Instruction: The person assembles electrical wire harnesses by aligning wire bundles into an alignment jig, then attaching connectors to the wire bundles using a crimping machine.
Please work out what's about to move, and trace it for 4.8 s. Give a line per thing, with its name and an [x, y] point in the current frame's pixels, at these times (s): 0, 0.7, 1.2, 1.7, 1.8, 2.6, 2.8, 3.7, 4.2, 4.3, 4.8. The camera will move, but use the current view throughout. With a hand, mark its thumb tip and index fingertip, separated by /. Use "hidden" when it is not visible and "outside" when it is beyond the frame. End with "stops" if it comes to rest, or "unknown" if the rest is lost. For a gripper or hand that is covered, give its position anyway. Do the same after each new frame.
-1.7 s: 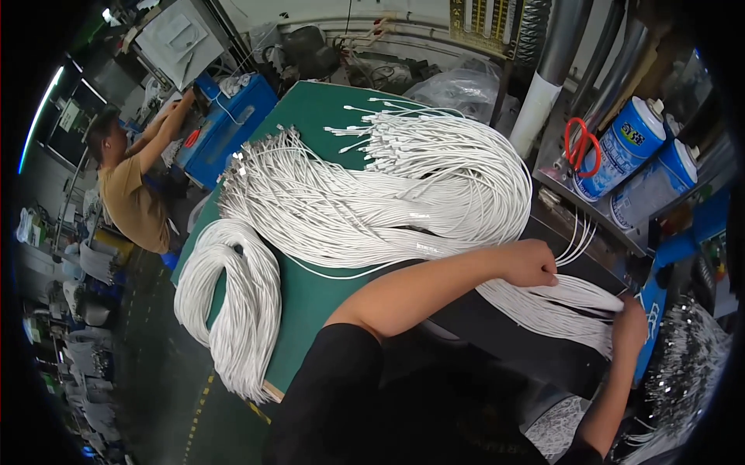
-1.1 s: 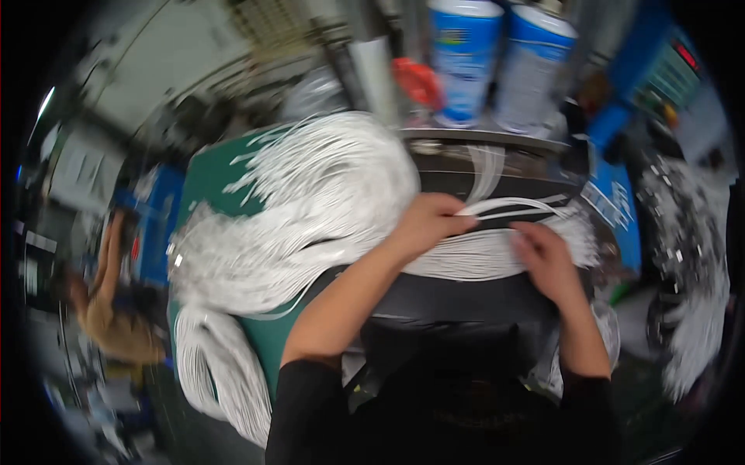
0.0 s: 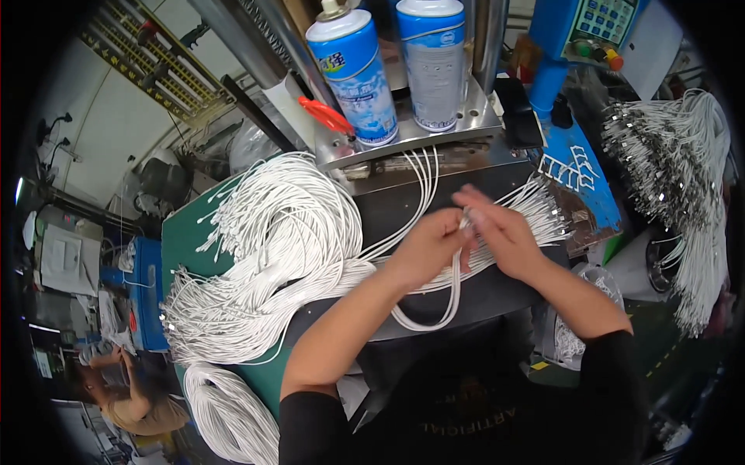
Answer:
metal jig bar: [433, 171] [462, 173] [450, 169] [442, 192] [439, 198] [479, 209] [480, 210] [464, 204] [464, 204] [464, 204] hidden
metal jig bar: hidden hidden hidden hidden hidden hidden hidden hidden [405, 178] [403, 161] [406, 163]
bunch of white cables: [425, 195] [425, 195] [425, 195] [425, 195] [425, 195] [426, 189] [421, 185] [416, 182] [409, 239] [404, 251] [363, 250]
bunch of white cables: [456, 273] [454, 257] [456, 258] [447, 265] [446, 266] [466, 262] [470, 262] [463, 264] stops
white plastic runner: hidden hidden hidden hidden hidden hidden hidden hidden [401, 180] [399, 176] [428, 197]
left hand: [470, 231]/[478, 230] [449, 207]/[450, 202] [447, 207]/[453, 207] [431, 213]/[437, 216] [429, 214]/[437, 213] [415, 152]/[414, 152] [426, 181]/[431, 185] [393, 147]/[402, 142] [395, 234]/[408, 227] [391, 257]/[406, 249] [354, 262]/[374, 250]
right hand: [482, 201]/[472, 186] [475, 180]/[460, 181] [461, 187]/[446, 181] [449, 213]/[442, 197] [448, 216]/[443, 198] [466, 191]/[463, 183] [463, 181]/[460, 177] [423, 66]/[421, 50] [424, 156]/[436, 154] [421, 157]/[436, 152] [393, 211]/[371, 199]

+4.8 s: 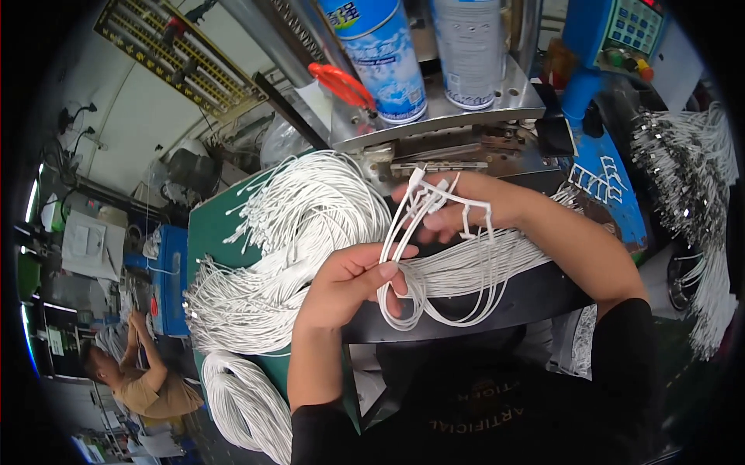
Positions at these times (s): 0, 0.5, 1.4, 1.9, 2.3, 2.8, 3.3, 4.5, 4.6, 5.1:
metal jig bar: hidden hidden [473, 155] [463, 145] [456, 138] [446, 130] [442, 132] hidden hidden hidden
bunch of white cables: [392, 250] [476, 248] hidden hidden hidden hidden hidden hidden hidden hidden
bunch of white cables: [489, 273] [489, 273] [501, 193] [454, 163] [463, 182] [456, 154] [458, 187] stops
bunch of white cables: hidden hidden hidden hidden hidden hidden hidden [431, 303] [433, 289] [415, 287]
white plastic runner: [463, 207] [513, 212] hidden hidden hidden hidden hidden hidden hidden hidden
left hand: [388, 266]/[408, 255] [448, 262]/[461, 254] [514, 226]/[504, 226] [454, 147]/[446, 150] [445, 137]/[425, 125] [472, 198]/[454, 173] [394, 313]/[398, 276] [407, 321]/[398, 304] [403, 311]/[398, 295] [393, 296]/[391, 286]
right hand: [430, 219]/[407, 205] [526, 208]/[509, 208] [506, 165]/[507, 158] [457, 127]/[458, 110] [462, 118]/[463, 101] [455, 134]/[462, 122] [542, 290]/[529, 251] [491, 319]/[494, 330] [461, 312]/[460, 314] [509, 274]/[505, 257]

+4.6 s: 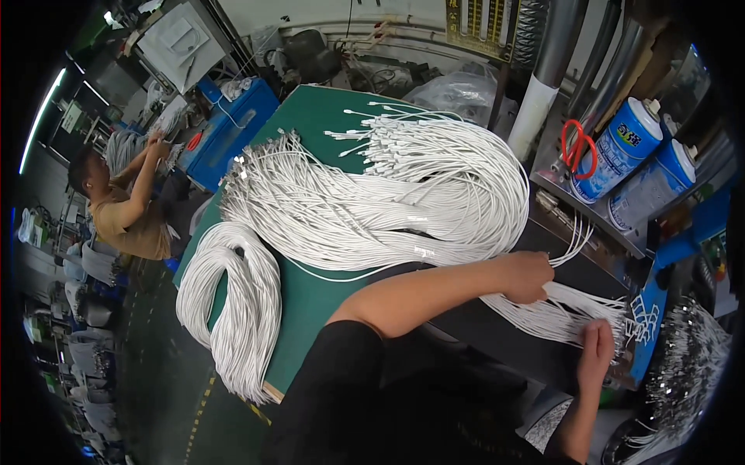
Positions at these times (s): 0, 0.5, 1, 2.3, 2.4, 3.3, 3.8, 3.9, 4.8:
metal jig bar: [561, 215] [561, 215] [561, 215] [596, 264] [605, 275] [605, 239] [601, 237] [600, 237] [602, 252]
bunch of white cables: [570, 296] [565, 286] [579, 291] [593, 282] [598, 283] [605, 292] [604, 294] [603, 293] [593, 294]
left hand: [535, 301]/[533, 285] [545, 283]/[540, 274] [559, 289]/[554, 285] [609, 251]/[609, 251] [615, 254]/[615, 254] [619, 259]/[619, 264] [618, 267]/[616, 266] [616, 267]/[614, 266] [602, 249]/[603, 252]
right hand: [585, 325]/[582, 326] [615, 318]/[618, 305] [584, 313]/[570, 315] [624, 273]/[622, 271] [634, 281]/[626, 282] [632, 261]/[625, 248] [629, 263]/[624, 249] [628, 263]/[626, 248] [610, 273]/[610, 261]

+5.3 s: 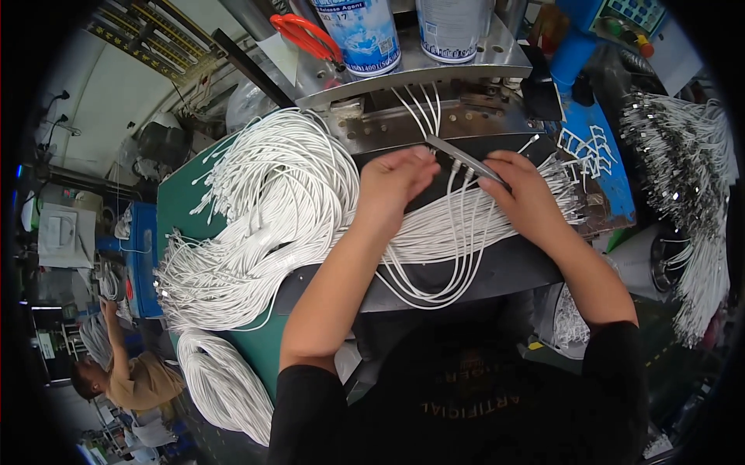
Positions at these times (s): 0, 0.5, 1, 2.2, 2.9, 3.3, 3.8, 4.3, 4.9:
metal jig bar: hidden hidden [411, 96] [395, 114] [395, 114] [395, 114] [395, 114] hidden hidden
metal jig bar: [470, 163] [481, 157] [481, 157] hidden hidden [411, 78] [416, 85] hidden hidden
bunch of white cables: [428, 126] [426, 121] [417, 148] hidden hidden hidden hidden hidden hidden
bunch of white cables: [466, 232] [463, 217] [463, 217] [444, 91] [434, 140] [429, 110] [435, 142] stops
left hand: [426, 154]/[432, 149] [422, 102]/[427, 104] [410, 136]/[419, 133] [462, 100]/[454, 107] [415, 82]/[395, 77] [440, 143]/[413, 112] [375, 284]/[378, 241] [378, 282]/[365, 235] [503, 264]/[518, 219]
right hand: [484, 184]/[485, 161] [451, 62]/[455, 52] [433, 83]/[442, 84] [448, 74]/[450, 63] [422, 70]/[426, 54] [426, 70]/[433, 58] [506, 269]/[484, 242] [553, 249]/[536, 215] [563, 264]/[565, 225]

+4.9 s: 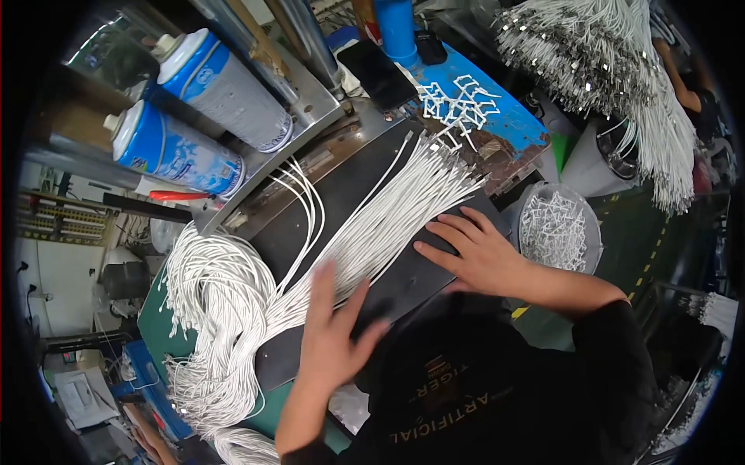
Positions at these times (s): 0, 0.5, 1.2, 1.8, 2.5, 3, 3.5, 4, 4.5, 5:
metal jig bar: hidden hidden hidden hidden [310, 214] [289, 208] [298, 225] [300, 215] [310, 218] [355, 220]
bunch of white cables: [312, 209] [312, 209] [312, 209] [312, 209] [312, 209] [312, 209] [312, 209] [312, 209] [312, 209] [307, 226]
bunch of white cables: hidden [335, 236] [306, 246] [340, 292] [319, 295] [331, 290] [334, 291] [330, 291] [336, 286] [351, 289]
left hand: [371, 316]/[357, 274] [311, 277]/[306, 269] [266, 289]/[271, 292] [313, 274]/[329, 264] [268, 268]/[270, 258] [282, 262]/[288, 261] [277, 262]/[286, 257] [262, 265]/[271, 260] [281, 261]/[288, 254] [256, 228]/[264, 220]
right hand: [449, 276]/[421, 245] [385, 299]/[367, 251] [332, 259]/[335, 233] [311, 220]/[301, 208] [288, 238]/[291, 240] [280, 239]/[274, 227] [291, 259]/[284, 239] [293, 263]/[285, 238] [305, 258]/[298, 233] [286, 218]/[288, 209]

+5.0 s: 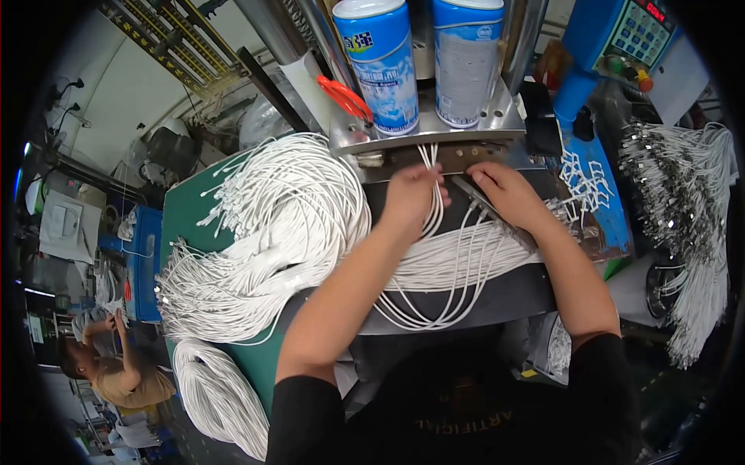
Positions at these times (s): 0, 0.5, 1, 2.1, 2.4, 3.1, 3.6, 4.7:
metal jig bar: hidden hidden [430, 127] [447, 167] [453, 150] stops
bunch of white cables: [468, 265] [470, 260] [470, 260] [470, 260] [470, 260] [429, 127] [436, 168] [432, 160]
white plastic runner: hidden hidden hidden [479, 146] [575, 169] hidden hidden hidden
left hand: [438, 163]/[443, 161] [425, 155]/[432, 154] [423, 146]/[429, 144] [434, 176]/[431, 159] [439, 179]/[439, 170] [445, 131]/[439, 141] [427, 125]/[409, 118] [427, 274]/[427, 240]
right hand: [475, 173]/[471, 167] [462, 155]/[463, 145] [447, 109]/[455, 109] [497, 128]/[492, 127] [561, 178]/[564, 166] [443, 99]/[444, 80] [435, 106]/[441, 93] [482, 232]/[477, 213]

